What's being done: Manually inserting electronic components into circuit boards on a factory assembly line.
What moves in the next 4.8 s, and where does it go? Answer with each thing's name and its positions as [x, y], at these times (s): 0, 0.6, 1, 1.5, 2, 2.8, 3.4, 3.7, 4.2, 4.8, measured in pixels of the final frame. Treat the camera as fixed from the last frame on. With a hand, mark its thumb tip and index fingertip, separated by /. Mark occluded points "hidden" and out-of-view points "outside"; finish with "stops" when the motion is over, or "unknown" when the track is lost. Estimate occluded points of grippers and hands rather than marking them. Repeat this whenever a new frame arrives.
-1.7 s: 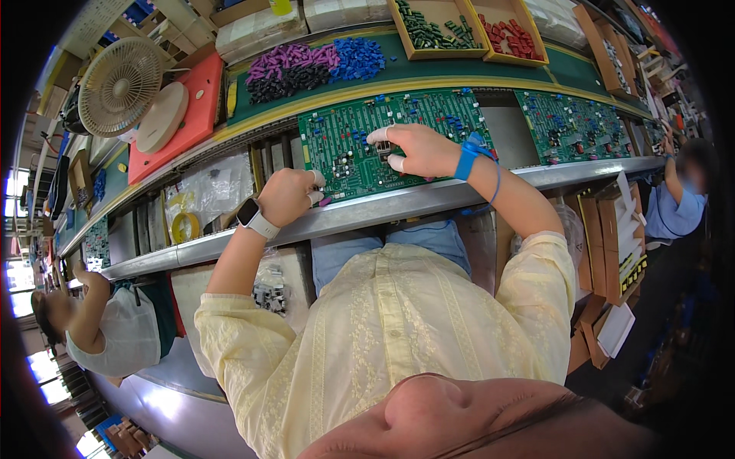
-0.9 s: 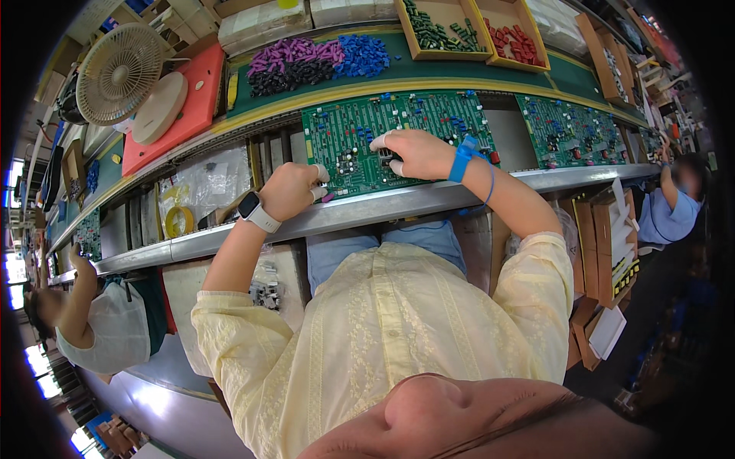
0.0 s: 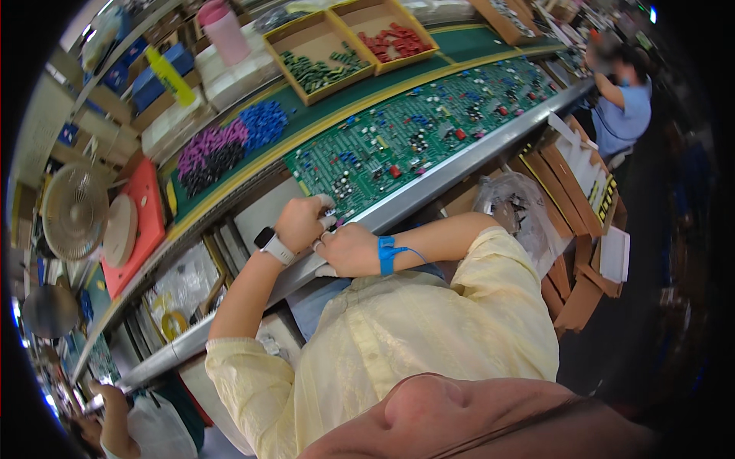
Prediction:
green circuit board: [343, 170] [427, 118] [468, 102] stops
green circuit board: [418, 129] [488, 97] [513, 85] [520, 81] stops
left hand: [329, 219]/[329, 205] [276, 194]/[275, 181] [286, 197]/[285, 185] [291, 207]/[290, 194] [299, 217]/[295, 204] [304, 218]/[298, 204] stops
right hand: [323, 273]/[326, 247] [396, 182]/[411, 175] [421, 143]/[435, 140] [316, 204]/[316, 195] [340, 207]/[333, 196] [340, 202]/[337, 187] [341, 200]/[335, 187] [340, 202]/[339, 189] [338, 202]/[333, 190] [338, 204]/[331, 192]

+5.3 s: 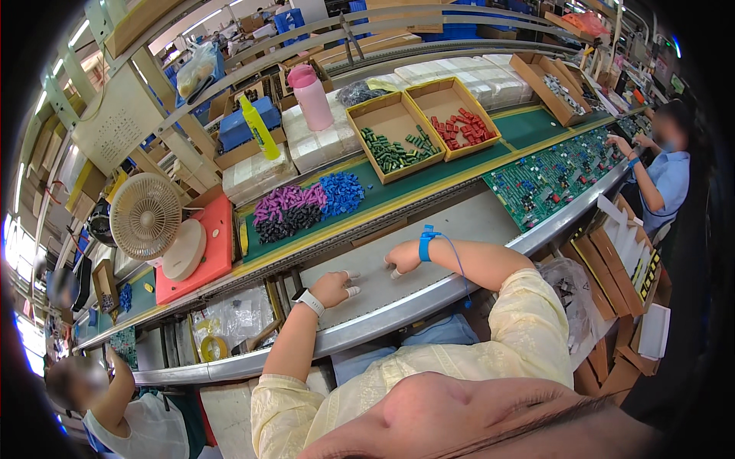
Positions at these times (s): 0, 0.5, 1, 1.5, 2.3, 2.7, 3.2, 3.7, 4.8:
green circuit board: hidden hidden hidden [151, 349] [151, 349] [151, 349] [193, 333] [212, 328] [323, 285]
green circuit board: hidden hidden hidden [115, 360] [115, 360] [115, 360] [158, 346] [172, 339] [253, 307]
left hand: [358, 290]/[357, 275] [358, 291]/[357, 276] [358, 291]/[355, 277] [364, 290]/[360, 274] [287, 304]/[282, 286] [260, 335]/[252, 319] [179, 360]/[168, 347] [184, 354]/[175, 340] [265, 336]/[266, 312]
right hand: [393, 281]/[388, 269] [394, 280]/[389, 268] [395, 276]/[392, 266] [400, 273]/[398, 261] [400, 273]/[393, 262] [399, 269]/[392, 257] [400, 267]/[393, 256] [403, 263]/[398, 252] [369, 203]/[361, 196]

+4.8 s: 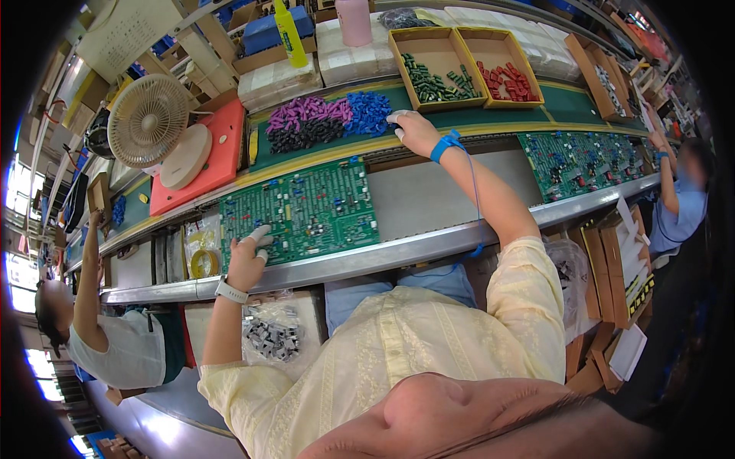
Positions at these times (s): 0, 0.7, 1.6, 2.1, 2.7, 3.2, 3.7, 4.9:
green circuit board: [335, 207] [368, 204] stops
green circuit board: [257, 223] [280, 217] stops
small blue components: hidden [390, 149] [373, 185] [380, 164] [387, 140] [365, 182] [365, 182] [369, 192]
left hand: [262, 254]/[267, 228] [370, 136]/[369, 129] [349, 158]/[348, 148] [359, 188]/[358, 183] [363, 192]/[361, 187] [312, 146]/[308, 141] [307, 150]/[304, 147] [348, 210]/[346, 203]
right hand: [397, 130]/[390, 121] [386, 156]/[386, 150] [375, 189]/[367, 186] [396, 130]/[399, 124] [389, 138]/[388, 136] [368, 183]/[362, 180] [368, 184]/[362, 183] [499, 95]/[505, 92]

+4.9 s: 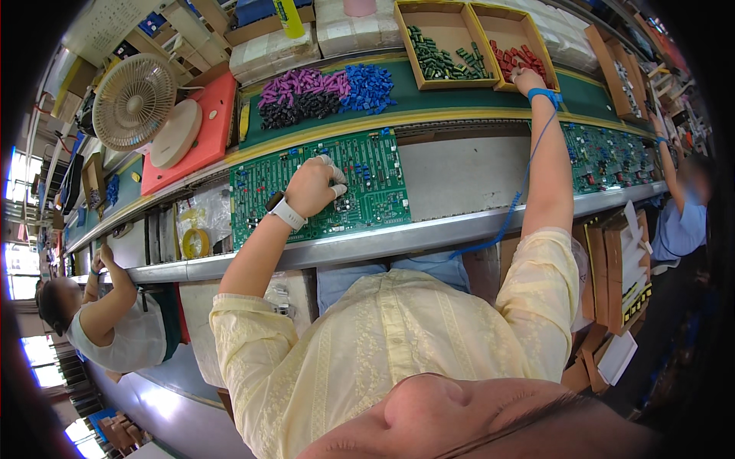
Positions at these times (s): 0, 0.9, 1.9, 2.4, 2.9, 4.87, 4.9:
purple capacitor: hidden hidden hidden [303, 150] [324, 226] [331, 233] [331, 233]
left hand: [341, 189]/[339, 182] [341, 187]/[344, 175] [263, 97]/[267, 93] [301, 149]/[299, 137] [321, 228]/[324, 222] [338, 189]/[341, 174] [336, 190]/[339, 175]
right hand: [511, 76]/[516, 74] [510, 75]/[512, 67] [411, 208]/[400, 194] [414, 206]/[410, 200] [413, 207]/[409, 198] [357, 175]/[348, 159] [356, 173]/[349, 157]

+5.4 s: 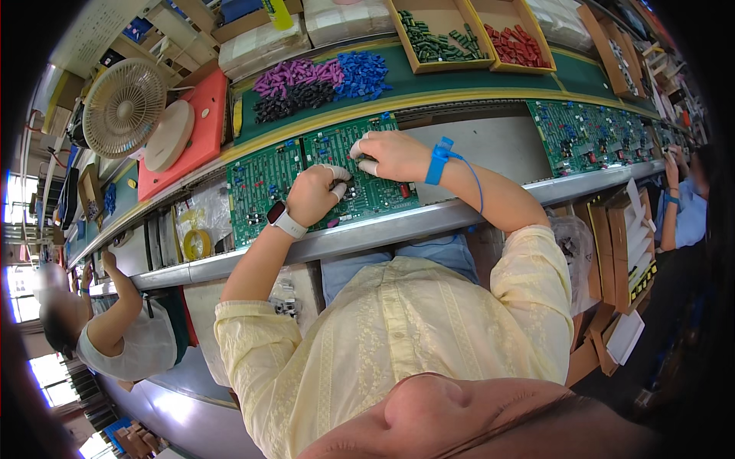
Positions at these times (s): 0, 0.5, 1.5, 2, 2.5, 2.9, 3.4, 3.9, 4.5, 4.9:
black and silver connector: hidden hidden hidden hidden hidden hidden hidden hidden [569, 234] [445, 174]
green capacitor: [343, 181] [358, 172] hidden hidden hidden hidden hidden hidden hidden hidden
left hand: [342, 187]/[346, 178] [345, 192]/[348, 180] [269, 300]/[268, 295] [271, 300]/[268, 298] [252, 290]/[245, 290] [273, 232]/[271, 215] [321, 216]/[323, 206] [325, 217]/[329, 208] [254, 200]/[238, 175] [245, 206]/[227, 193]
right hand: [365, 168]/[361, 156] [366, 173]/[361, 169] [372, 176]/[361, 166] [561, 227]/[559, 226] [500, 270]/[507, 265] [550, 266]/[553, 263] [549, 267]/[554, 265] [558, 255]/[559, 252] [566, 231]/[562, 220] [446, 181]/[435, 166]

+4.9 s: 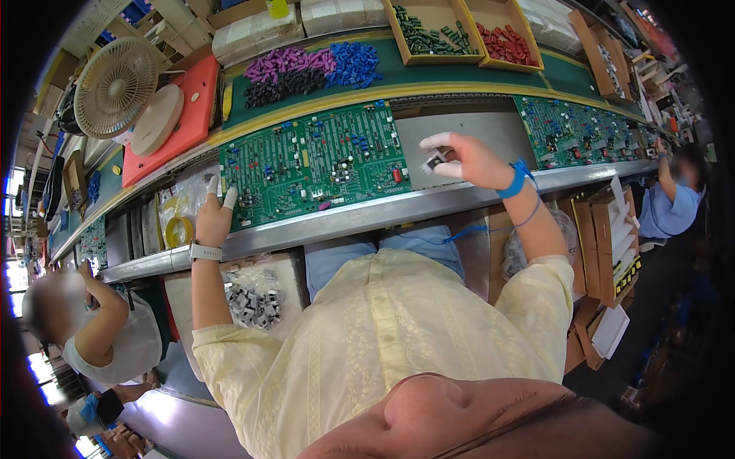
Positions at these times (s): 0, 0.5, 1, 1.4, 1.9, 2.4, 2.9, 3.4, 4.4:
green circuit board: [355, 154] [390, 146] [391, 147] [391, 146] [432, 142] stops
green circuit board: [264, 176] [297, 166] [296, 167] [300, 165] [335, 158] stops
yellow-green bottle: [277, 7] [277, 7] [277, 7] [277, 7] [277, 7] [277, 7] outside outside [117, 371]
small blue components: hidden hidden hidden hidden [377, 70] [400, 90] [422, 130] [424, 131] [437, 130]
left hand: [231, 190]/[213, 178] [269, 185]/[248, 165] [262, 186]/[243, 166] [266, 185]/[245, 164] [318, 134]/[309, 116] [330, 69]/[320, 58] [298, 15]/outside [294, 9]/outside [159, 339]/[114, 327]
right hand: [436, 167]/[425, 152] [432, 164]/[413, 146] [433, 163]/[412, 145] [431, 166]/[414, 148] [384, 79]/[378, 71] [408, 94]/[399, 84] [426, 127]/[418, 115] [431, 127]/[424, 111] [432, 93]/[430, 87]

